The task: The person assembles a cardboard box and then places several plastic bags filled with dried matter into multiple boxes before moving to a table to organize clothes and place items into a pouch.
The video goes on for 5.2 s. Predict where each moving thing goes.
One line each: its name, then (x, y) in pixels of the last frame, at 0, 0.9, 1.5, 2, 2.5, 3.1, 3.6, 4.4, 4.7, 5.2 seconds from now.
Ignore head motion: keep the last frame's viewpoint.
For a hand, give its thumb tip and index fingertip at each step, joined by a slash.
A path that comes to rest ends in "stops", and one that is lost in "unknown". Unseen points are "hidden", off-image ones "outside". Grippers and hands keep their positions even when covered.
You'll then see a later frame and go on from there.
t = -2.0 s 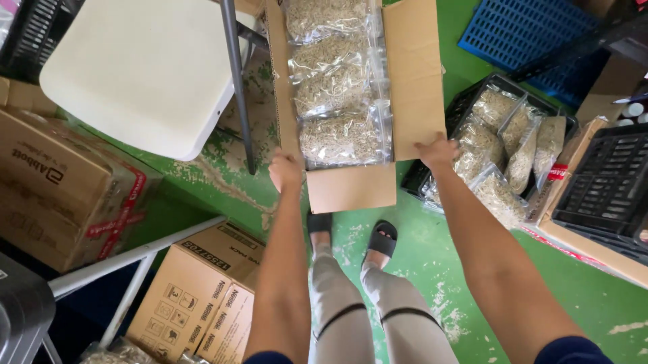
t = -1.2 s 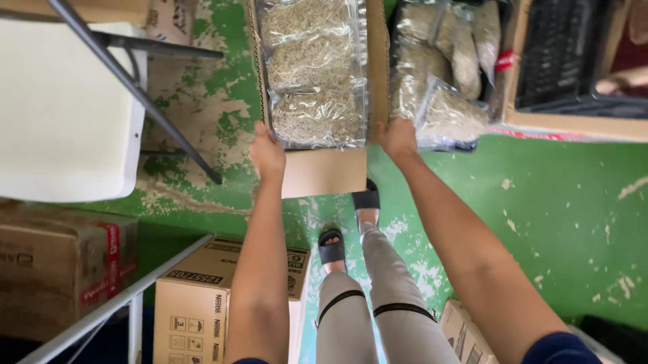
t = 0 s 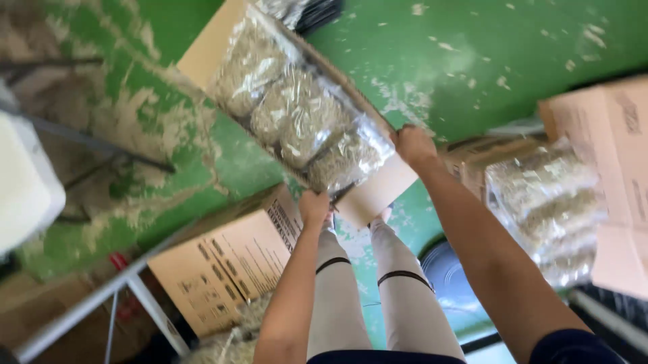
open Huggies cardboard box of bags: (299, 113) (431, 182) (443, 192) (425, 184) (436, 200) (421, 191) (438, 246) (433, 242) stops
clear bag of dried matter: (246, 63) (246, 63) (246, 63) (246, 63) (246, 63) (246, 63) (246, 63) (401, 162) (415, 174) (407, 168)
left hand: (329, 193)/(330, 204) (413, 255)/(395, 249) (400, 199)/(409, 190) (371, 160)/(372, 166) (399, 171)/(404, 173) (480, 145)/(473, 150) (478, 204)/(481, 208) (405, 183)/(426, 154) (421, 183)/(439, 170) (415, 165)/(410, 147)
right hand: (392, 133)/(403, 140) (483, 258)/(481, 254) (436, 223)/(456, 218) (366, 213)/(374, 209) (382, 234)/(374, 269) (362, 199)/(359, 196) (399, 261)/(389, 264) (384, 230)/(375, 246) (383, 224)/(380, 248) (374, 218)/(380, 233)

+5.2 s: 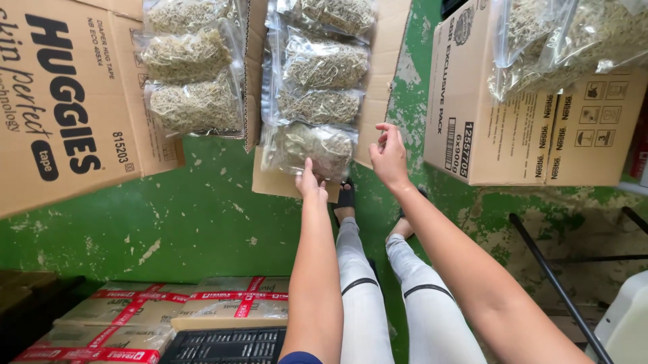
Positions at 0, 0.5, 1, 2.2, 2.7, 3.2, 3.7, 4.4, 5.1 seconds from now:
clear bag of dried matter: (314, 150) (292, 154) (307, 101) (313, 79) stops
left hand: (310, 158)/(305, 168) (285, 165)/(287, 171) (295, 120)/(298, 129) (487, 157)/(485, 150) (511, 183)/(510, 179) (525, 168)/(519, 161) (521, 185)/(503, 178) (527, 160)/(506, 150) (539, 201)/(524, 187)
right hand: (376, 147)/(378, 127) (360, 137)/(367, 128) (373, 111)/(368, 109) (492, 165)/(495, 143) (521, 191)/(518, 174) (540, 182)/(532, 164) (527, 183)/(530, 159) (558, 156)/(561, 133) (535, 206)/(524, 193)

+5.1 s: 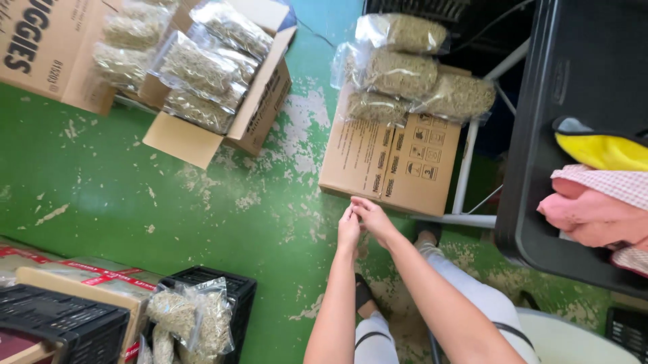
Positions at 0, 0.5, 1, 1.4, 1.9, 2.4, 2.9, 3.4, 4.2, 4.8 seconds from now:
clear bag of dried matter: (403, 33) (403, 33) (403, 33) (403, 33) (403, 33) (415, 39) (360, 140) outside outside outside
clear bag of dried matter: (395, 74) (395, 74) (395, 74) (395, 74) (395, 74) (412, 86) (403, 181) outside outside outside
clear bag of dried matter: hidden hidden hidden hidden hidden hidden (396, 79) (396, 79) (396, 79) (380, 66)
left hand: (360, 207)/(356, 197) (383, 207)/(384, 196) (395, 167)/(393, 157) (381, 182)/(381, 172) (404, 101)/(399, 100) (389, 51)/(385, 56) (344, 185)/(347, 188) outside (429, 94)/(430, 90) (372, 93)/(368, 92)
right hand: (352, 207)/(350, 198) (383, 203)/(381, 193) (394, 161)/(394, 151) (385, 182)/(381, 173) (432, 108)/(449, 98) (424, 106)/(424, 106) (415, 191)/(415, 200) outside (421, 185)/(420, 167) (419, 66)/(438, 59)

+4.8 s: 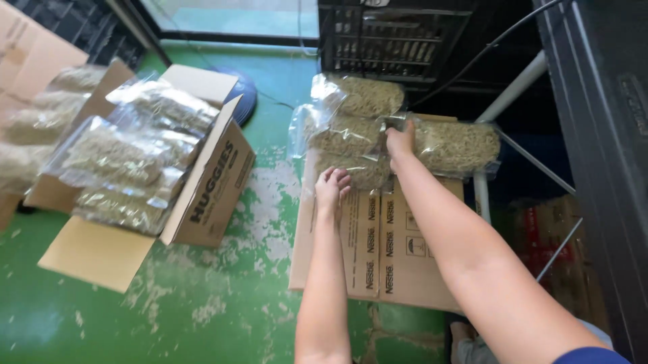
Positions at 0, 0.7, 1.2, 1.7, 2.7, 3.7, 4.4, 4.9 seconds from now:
clear bag of dried matter: (352, 172) (318, 164) outside outside stops
clear bag of dried matter: (344, 136) (383, 126) hidden outside hidden hidden hidden hidden
pink apron with checkered trim: outside outside outside outside outside (616, 255) outside outside
left hand: (339, 169)/(334, 167) (347, 186)/(351, 191) outside outside outside outside outside outside
right hand: (390, 130)/(410, 121) (390, 159)/(388, 164) unknown

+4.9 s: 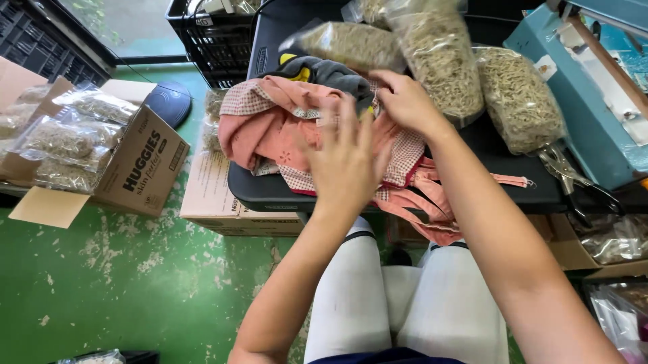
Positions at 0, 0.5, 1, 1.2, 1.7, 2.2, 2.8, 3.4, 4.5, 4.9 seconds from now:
pink apron with checkered trim: (309, 136) (347, 179) (353, 228) (350, 235) (371, 351) (375, 259) (489, 195) (394, 205) (395, 305) (403, 286)
gray and yellow cloth: (322, 77) (322, 127) (340, 173) (336, 175) (334, 88) (301, 131) stops
left hand: (392, 145)/(367, 109) (335, 184)/(319, 178) (349, 240)/(335, 236) (355, 246)/(342, 234) (358, 337)/(357, 338) (382, 263)/(363, 241) (409, 258)/(398, 227) (325, 220)/(317, 206) outside (368, 275)/(373, 255)
right hand: (381, 90)/(369, 73) (352, 91)/(356, 72) (378, 133)/(353, 134) (370, 210)/(366, 177) (387, 94)/(407, 54) (416, 258)/(411, 259) outside/(646, 210) (507, 208)/(499, 199) outside (477, 275)/(471, 257)

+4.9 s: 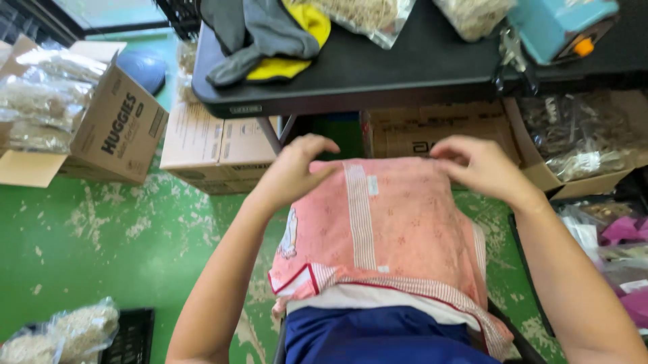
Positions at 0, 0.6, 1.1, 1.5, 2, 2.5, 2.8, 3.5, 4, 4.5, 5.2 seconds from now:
gray and yellow cloth: (265, 40) (265, 40) (265, 40) (265, 40) (265, 40) (265, 40) (265, 40) (260, 37) (363, 152) (411, 111) (397, 180)
left hand: (335, 169)/(339, 152) (381, 91)/(393, 68) (403, 57)/(413, 21) (394, 59)/(411, 13) (400, 65)/(410, 30) (398, 58)/(410, 25) (397, 49)/(396, 35) (250, 38)/(249, 20) (365, 57)/(326, 56) (294, 92)/(322, 74) (352, 122)/(359, 109)
right hand: (438, 167)/(433, 153) (424, 104)/(419, 58) (396, 61)/(402, 37) (402, 50)/(402, 31) (396, 64)/(405, 32) (408, 50)/(406, 37) (482, 4)/outside (333, 60)/(330, 17) (362, 93)/(351, 83) (539, 91)/(539, 86) (520, 132)/(511, 112)

